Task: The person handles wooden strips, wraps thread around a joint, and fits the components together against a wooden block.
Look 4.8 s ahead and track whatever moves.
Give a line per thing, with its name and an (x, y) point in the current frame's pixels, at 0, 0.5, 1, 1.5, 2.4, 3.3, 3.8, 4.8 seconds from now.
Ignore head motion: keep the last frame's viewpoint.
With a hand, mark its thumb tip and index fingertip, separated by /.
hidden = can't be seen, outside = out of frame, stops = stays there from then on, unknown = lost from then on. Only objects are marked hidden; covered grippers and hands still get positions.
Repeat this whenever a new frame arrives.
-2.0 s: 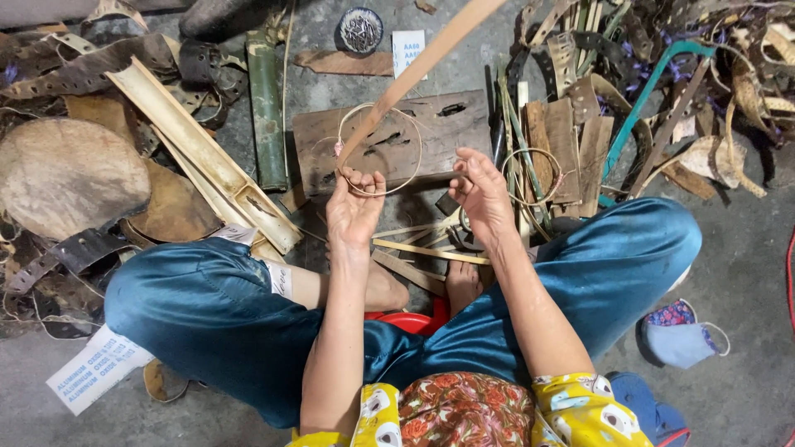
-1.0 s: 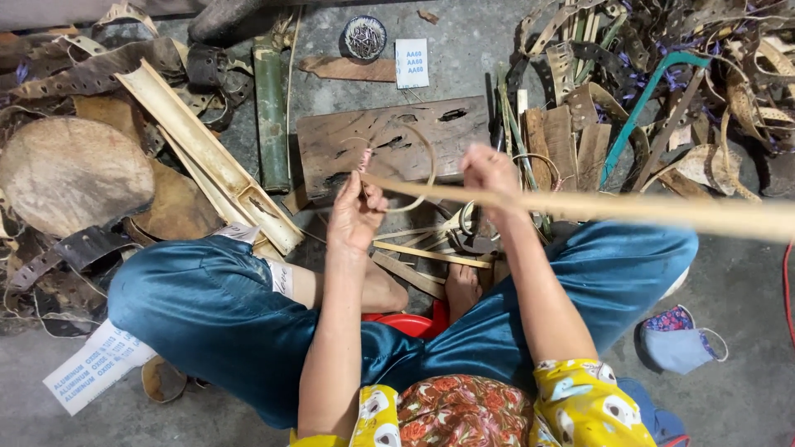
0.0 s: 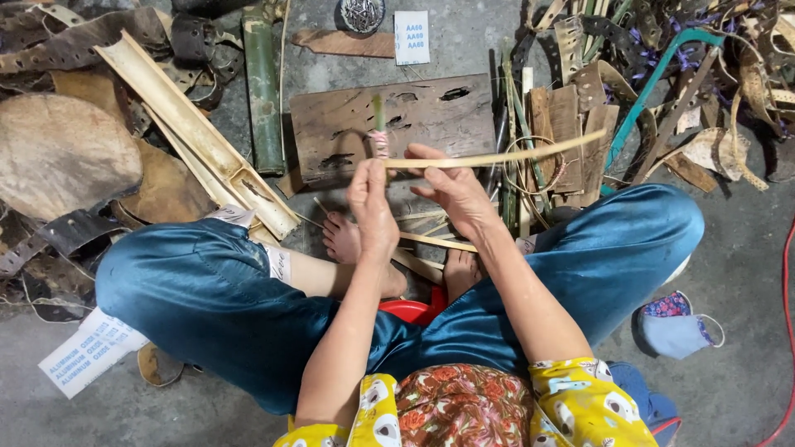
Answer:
bamboo hoop with pink binding: (379, 134) (405, 130) (419, 125) (407, 137) (393, 143) (386, 151) stops
long curved pale bamboo strip: (499, 158) (537, 154) (544, 146) (543, 129) (520, 129) stops
left hand: (377, 162)/(389, 167) (402, 168)/(413, 173) (390, 158)/(394, 146) (425, 176)/(418, 160) (411, 169)/(405, 169) (399, 168)/(394, 169) stops
right hand: (423, 170)/(414, 149) (414, 164)/(410, 155) (428, 157)/(423, 148) (422, 167)/(418, 160) (426, 167)/(426, 163) (471, 139)/(460, 137) (504, 134)/(494, 137) (507, 132)/(495, 133)

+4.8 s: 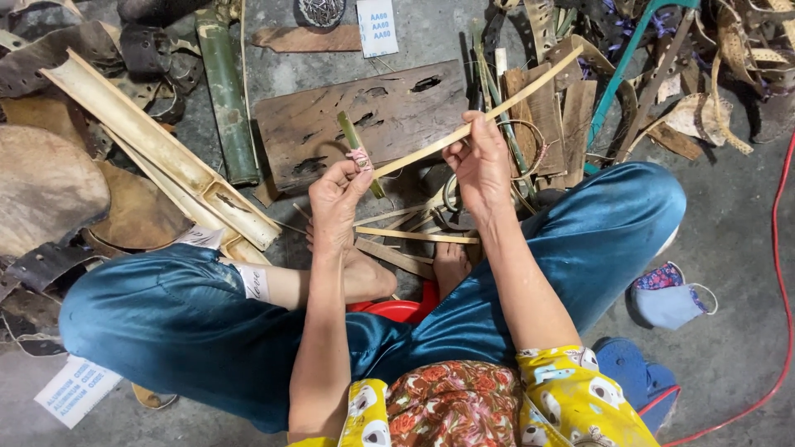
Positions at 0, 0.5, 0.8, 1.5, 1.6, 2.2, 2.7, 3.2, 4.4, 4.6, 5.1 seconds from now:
bamboo hoop with pink binding: (359, 153) (355, 148) (355, 150) (338, 155) (342, 155) (349, 151) (354, 148) (366, 150) (381, 145) (382, 152) (376, 148)
long curved pale bamboo strip: (487, 117) (489, 114) (486, 116) (435, 86) (444, 85) (485, 105) (489, 104) (496, 128) (489, 137) (489, 137) (480, 138)
left hand: (375, 168)/(370, 165) (365, 166)/(362, 162) (365, 164)/(361, 160) (341, 161)/(339, 161) (344, 161)/(343, 161) (350, 170)/(346, 163) (362, 162)/(358, 158) (372, 166)/(373, 170) (391, 180)/(385, 161) (395, 181)/(387, 164) (380, 168)/(381, 169)
right hand: (480, 118)/(469, 119) (481, 114)/(464, 104) (465, 122)/(454, 134) (370, 232)/(387, 228) (415, 167)/(431, 134) (542, 86)/(532, 102) (436, 147)/(437, 142) (448, 143)/(438, 145) (468, 134)/(458, 134) (465, 133)/(455, 133) (453, 139)/(444, 139)

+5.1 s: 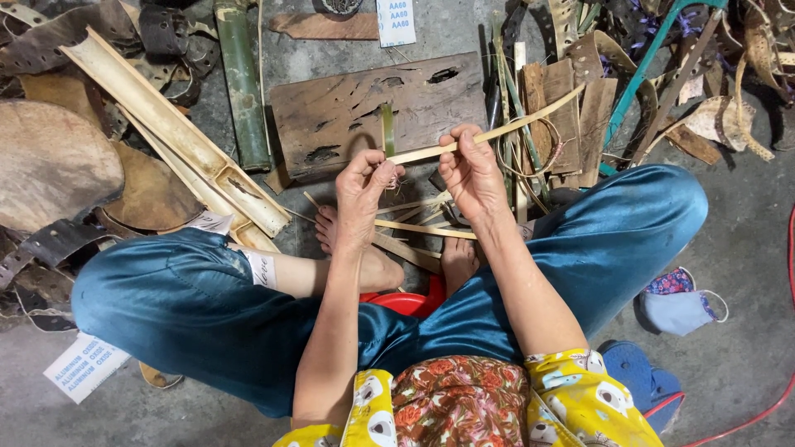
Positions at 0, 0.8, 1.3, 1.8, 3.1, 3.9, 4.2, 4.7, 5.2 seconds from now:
bamboo hoop with pink binding: (389, 139) (361, 119) (372, 123) (420, 155) (472, 151) (355, 118) (380, 104) (410, 110) (431, 113)
long curved pale bamboo strip: (494, 133) (483, 130) (533, 121) (569, 98) (641, 116) (435, 112) (440, 98) (461, 81) (467, 85)
left hand: (392, 160)/(393, 160) (369, 154)/(368, 150) (355, 156)/(356, 151) (366, 177)/(367, 174) (400, 165)/(400, 161) (336, 150)/(335, 145) (367, 142)/(366, 139) (389, 146)/(389, 143) (410, 159)/(410, 154)
right hand: (466, 133)/(457, 132) (481, 126)/(466, 118) (477, 132)/(464, 112) (432, 142)/(443, 130) (453, 185)/(453, 185) (558, 111)/(555, 112) (588, 116)/(583, 115) (575, 141)/(581, 140) (513, 166)/(520, 162)

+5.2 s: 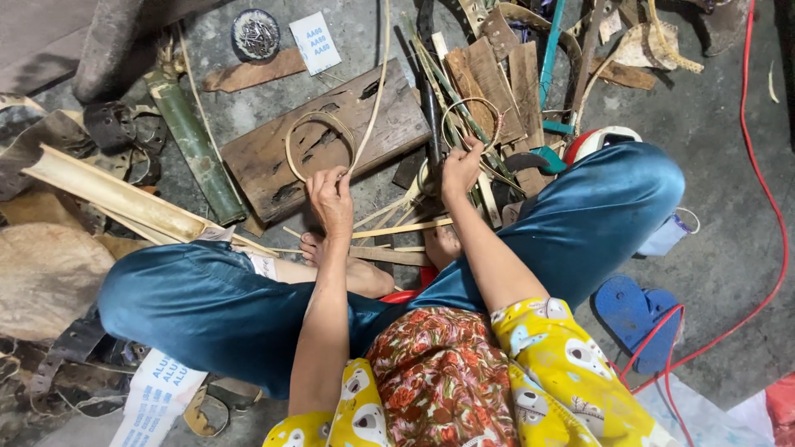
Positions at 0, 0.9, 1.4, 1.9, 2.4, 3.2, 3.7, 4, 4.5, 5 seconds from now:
bamboo hoop with pink binding: (319, 148) (251, 163) stops
long curved pale bamboo strip: (380, 87) (378, 74) (426, 104) (370, 160) (377, 183) (368, 211) (384, 181) (344, 133) (325, 129) (299, 134)
left hand: (348, 175)/(346, 171) (363, 178)/(353, 170) (293, 197)/(297, 197) (186, 224)/(227, 212) (177, 243)/(239, 248) (187, 191)/(249, 224) (216, 199)/(283, 217) (189, 200)/(219, 204) (178, 208)/(202, 206) (158, 218)/(180, 216)
right hand: (457, 149)/(463, 142) (449, 155)/(454, 141) (448, 98)/(452, 71) (406, 130)/(403, 123) (465, 117)/(477, 93) (424, 122)/(427, 74) (451, 85)/(436, 59) (443, 125)/(445, 122) (384, 214)/(379, 208) (395, 188)/(399, 181)

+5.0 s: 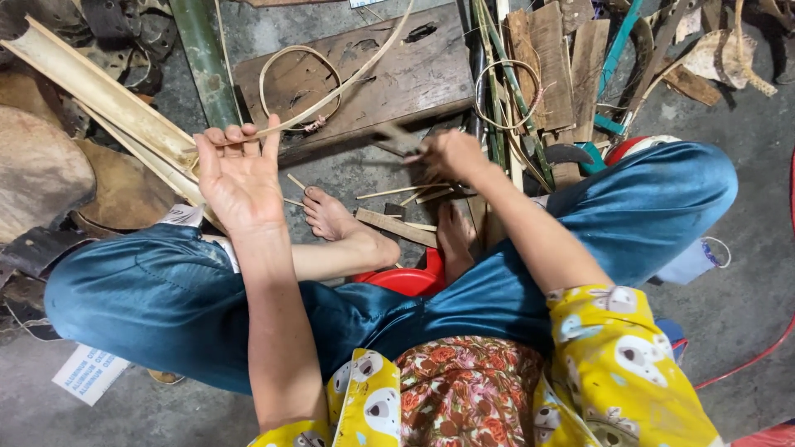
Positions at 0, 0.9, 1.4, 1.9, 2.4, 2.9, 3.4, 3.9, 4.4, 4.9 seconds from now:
long curved pale bamboo strip: (348, 84) (366, 102) (369, 99) (402, 96) (417, 46) (425, 48) (425, 48) (425, 48) (427, 60) (519, 66)
thin bamboo hoop: (508, 94) (547, 72) (589, 83) stops
long dark metal tool: (478, 81) (526, 69) (544, 60) (488, 90) stops
straight pale bamboo strip: hidden (396, 173) (396, 173) (396, 173) (396, 173) (426, 153) (391, 175) (399, 179) (597, 40) (556, 77)
left hand: (197, 137)/(220, 139) (228, 132)/(248, 139) (242, 138)/(260, 139) (312, 129)/(325, 122) (372, 124)/(379, 115) (413, 164)/(401, 160) (338, 185)/(339, 188) (307, 217)/(302, 230) (396, 135)/(381, 117) (399, 198)/(416, 180)
right hand: (427, 164)/(432, 158) (508, 128)/(527, 112) (504, 132)/(513, 104) (559, 64)/(553, 57) (766, 24)/(761, 31) (683, 135)/(692, 127) (722, 144)/(729, 134) (527, 145)/(538, 105) (632, 92)/(637, 87) (621, 111)/(665, 90)

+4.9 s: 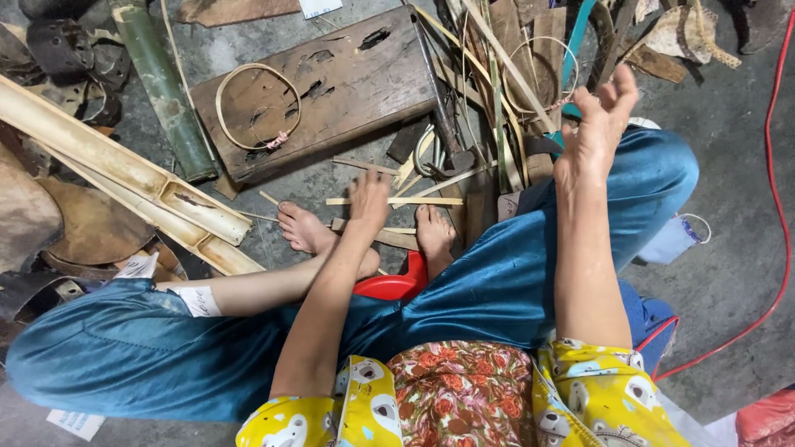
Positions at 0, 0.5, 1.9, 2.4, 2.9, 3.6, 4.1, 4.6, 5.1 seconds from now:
straight pale bamboo strip: (508, 65) (492, 69) hidden hidden hidden hidden hidden hidden hidden
short yellow bamboo strip: (395, 201) (383, 136) hidden hidden hidden hidden hidden hidden hidden
green-backed bamboo strip: hidden hidden (499, 58) (498, 57) (514, 60) (278, 131) (259, 140) (232, 152) (218, 153)
left hand: (374, 199)/(390, 180) (363, 176)/(363, 180) (313, 199)/(311, 197) (358, 198)/(362, 198) (328, 156)/(330, 144) (329, 185)/(323, 175) (263, 165)/(261, 140) (261, 172)/(254, 158) (256, 168)/(256, 158)
right hand: (577, 93)/(618, 68) (698, 78)/(723, 63) (504, 155)/(496, 154) (489, 160)/(479, 159) (510, 183)/(494, 187) (383, 253)/(369, 239) (384, 242)/(371, 231) (381, 221)/(381, 245) (387, 220)/(383, 231)

